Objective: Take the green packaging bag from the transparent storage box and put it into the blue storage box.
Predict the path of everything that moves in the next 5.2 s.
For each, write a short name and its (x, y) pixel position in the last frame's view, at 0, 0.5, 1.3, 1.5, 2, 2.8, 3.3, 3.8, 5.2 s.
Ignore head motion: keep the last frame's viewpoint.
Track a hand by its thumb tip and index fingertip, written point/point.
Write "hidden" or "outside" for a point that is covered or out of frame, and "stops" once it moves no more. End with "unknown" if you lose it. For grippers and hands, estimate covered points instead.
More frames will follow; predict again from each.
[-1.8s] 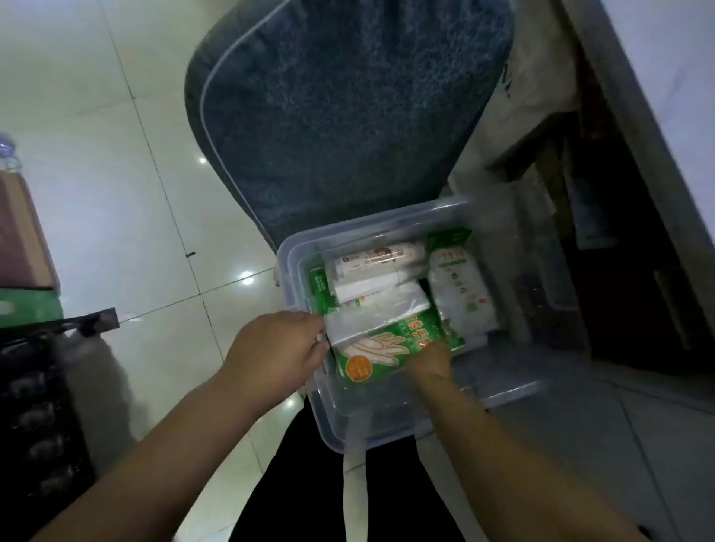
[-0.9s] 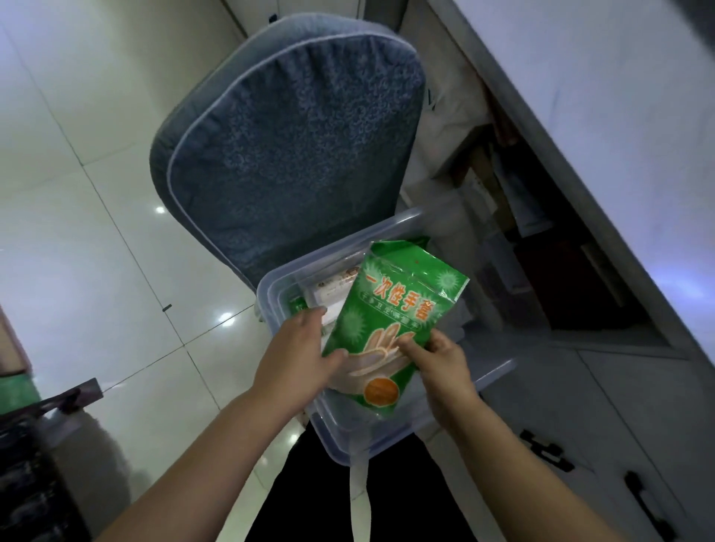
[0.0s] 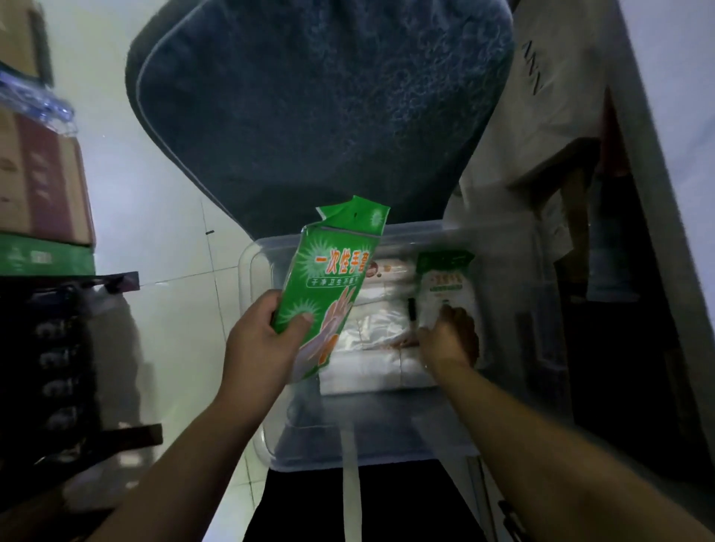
green disposable glove packet: (330, 291) (351, 286) (214, 394) (113, 513) outside hidden hidden hidden outside
green disposable glove packet: (447, 300) (453, 297) (406, 402) (340, 485) outside hidden hidden hidden outside
left hand: (307, 313)/(307, 308) (323, 320)/(322, 313) (204, 394)/(207, 395) (143, 515)/(182, 502) outside unknown
right hand: (422, 329)/(442, 318) (452, 325)/(454, 313) outside outside outside unknown

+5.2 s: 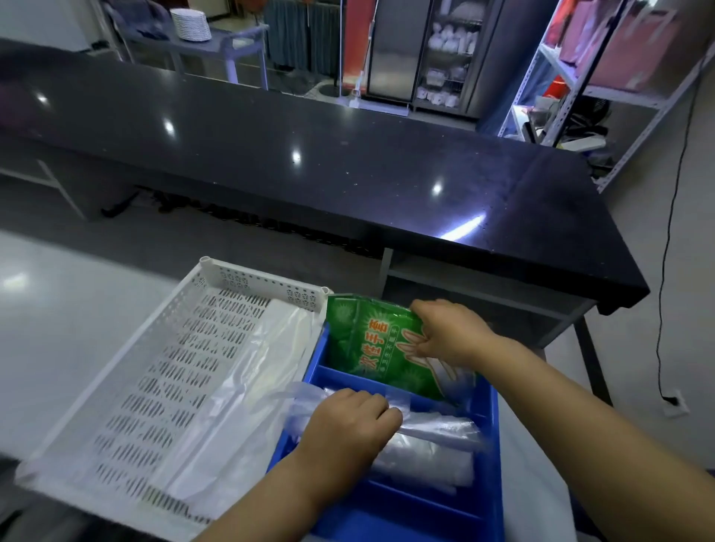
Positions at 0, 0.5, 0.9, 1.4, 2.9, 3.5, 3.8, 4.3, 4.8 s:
green disposable glove packet: (391, 341) (394, 338) (404, 327) (416, 313) (415, 313) (422, 314) (418, 314) (414, 323) (414, 323)
green disposable glove packet: (393, 351) (394, 348) (422, 368) (422, 368) (412, 339) (414, 341) (407, 342) (408, 347) (408, 347)
narrow bundle of clear plastic: (385, 420) (389, 419) (412, 317) (404, 372) stops
left hand: (366, 427)/(377, 433) (365, 420)/(377, 429) (404, 325)/(406, 328) (372, 390)/(391, 372) (406, 343)/(416, 322) (401, 334)/(409, 293) (383, 336)/(401, 304) (289, 400)/(294, 387) outside
right hand: (406, 349)/(408, 314) (424, 328)/(416, 303) (446, 333)/(448, 309) (448, 394)/(447, 391) (456, 340)/(466, 307) (462, 352)/(470, 339) (460, 362)/(468, 338) (385, 398)/(380, 399) (251, 529)/(259, 525)

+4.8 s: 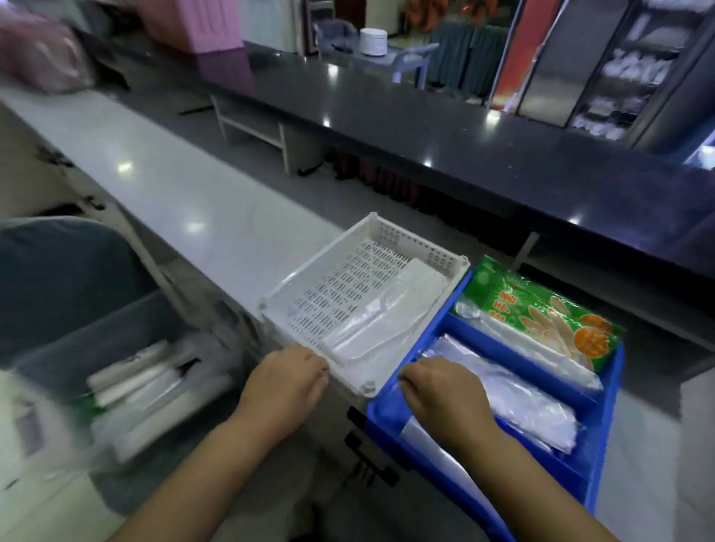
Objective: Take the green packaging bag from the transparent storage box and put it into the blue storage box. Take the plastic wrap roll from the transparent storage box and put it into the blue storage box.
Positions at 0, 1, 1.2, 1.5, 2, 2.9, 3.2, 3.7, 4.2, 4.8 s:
plastic wrap roll with cartoon label: (128, 365) (128, 365) (128, 365) (128, 365) (119, 365) (103, 397) (71, 403) (81, 389) (82, 374) (18, 352)
plastic wrap roll with cartoon label: hidden hidden hidden hidden hidden hidden (142, 363) (169, 382) (152, 359) (80, 334)
left hand: (322, 383)/(324, 373) outside outside outside outside (44, 412)/(48, 394) (20, 421)/(9, 409) (45, 404)/(27, 393) (43, 393)/(28, 381) outside
right hand: (403, 374)/(401, 381) (69, 363)/(79, 364) (72, 353)/(80, 355) (78, 340)/(85, 346) (111, 356)/(102, 348) (87, 383)/(81, 376) (151, 350)/(149, 354) (179, 371)/(177, 363) (158, 361)/(171, 347) (104, 344)/(121, 323)

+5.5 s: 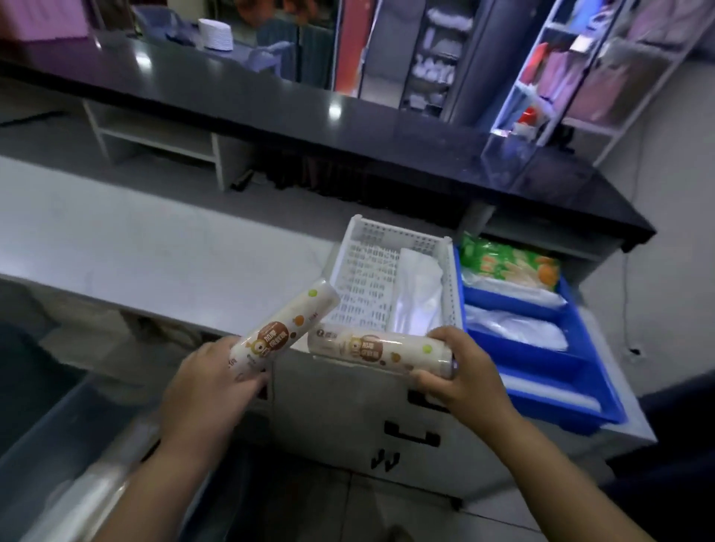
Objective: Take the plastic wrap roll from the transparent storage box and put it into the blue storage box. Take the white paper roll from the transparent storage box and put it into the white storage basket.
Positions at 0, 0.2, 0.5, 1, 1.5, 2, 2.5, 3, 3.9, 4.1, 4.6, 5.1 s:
plastic wrap roll with cartoon label: (281, 331) (368, 313) (447, 288) (478, 287) (477, 282) (511, 301) (570, 377) (562, 388) hidden hidden hidden hidden
plastic wrap roll with cartoon label: (380, 351) (489, 331) (565, 333) (560, 355) (578, 347) (578, 347) (578, 347) (578, 347) (578, 347) (578, 347) hidden hidden
unlabelled cling film roll: (547, 393) (547, 393) (547, 393) (547, 393) (536, 388) (585, 338) (693, 327) (648, 321) (595, 361) (579, 357) hidden hidden
left hand: (267, 376)/(251, 354) (347, 354)/(333, 326) (425, 326)/(416, 298) (461, 321)/(446, 295) (456, 315)/(444, 287) (480, 325)/(476, 299) (552, 386)/(538, 358) (532, 359)/(526, 336) (449, 327)/(445, 317) (390, 368)/(388, 360) (109, 511)/(108, 506) outside
right hand: (411, 375)/(425, 346) (512, 362)/(529, 337) (583, 357)/(593, 333) (573, 373)/(562, 355) (496, 374)/(486, 364) (578, 348)/(579, 321) (692, 314)/outside (641, 313)/(659, 279) (497, 355)/(477, 331) (451, 349)/(438, 343) (279, 434)/(273, 425) (145, 465)/(140, 464)

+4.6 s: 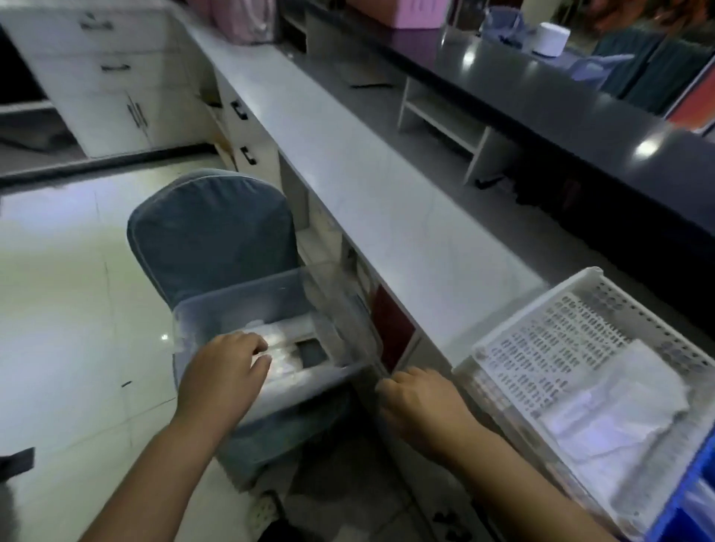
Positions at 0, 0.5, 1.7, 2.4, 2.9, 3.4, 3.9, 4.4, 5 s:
banded roll of white bags: (296, 388) (296, 388) (267, 369) (200, 312) (189, 305) (179, 307) (151, 295) (205, 253) (358, 297)
banded roll of white bags: (279, 332) (279, 332) (279, 332) (279, 332) (270, 333) (272, 335) (286, 322) (288, 292) (408, 336)
left hand: (264, 352)/(266, 349) (173, 319)/(178, 317) (206, 349)/(206, 342) (196, 306)/(190, 305) (187, 305)/(177, 302) (172, 306)/(165, 302) (144, 282)/(138, 281) (206, 217)/(203, 228) (368, 297)/(373, 283)
right hand: (380, 405)/(381, 394) (294, 346)/(293, 344) (272, 366)/(277, 370) (246, 335)/(240, 332) (257, 328)/(258, 328) (261, 322)/(261, 322) (264, 311)/(273, 308) (263, 267)/(262, 268) (406, 304)/(400, 303)

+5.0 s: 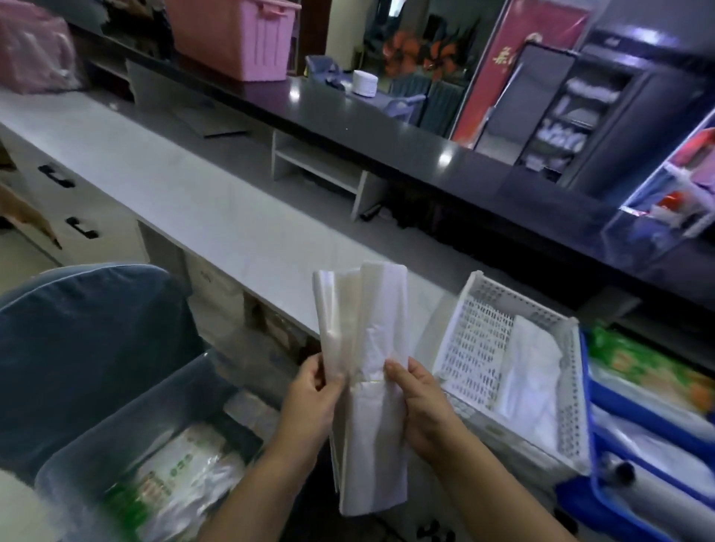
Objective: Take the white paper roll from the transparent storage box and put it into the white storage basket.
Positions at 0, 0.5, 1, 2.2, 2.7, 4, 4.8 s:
banded roll of white bags: (337, 374) (490, 351) (498, 337) (504, 327) stops
banded roll of white bags: (377, 386) (566, 362) (594, 356) (497, 303) (508, 333) (522, 369) (528, 364)
loose folded white plastic bags: (530, 378) (530, 378) (530, 378) (537, 378) (557, 379) (563, 378) (552, 361)
left hand: (344, 370)/(343, 354) (478, 323)/(486, 318) (494, 326)/(494, 305) (492, 300)/(488, 293) (503, 322)/(500, 317) (534, 374)/(522, 342) (521, 359)/(529, 355)
right hand: (382, 363)/(372, 362) (573, 337)/(567, 342) (596, 335)/(589, 340) (521, 373)/(498, 365) (544, 371)/(529, 365) (562, 376)/(549, 374) (581, 372)/(570, 355)

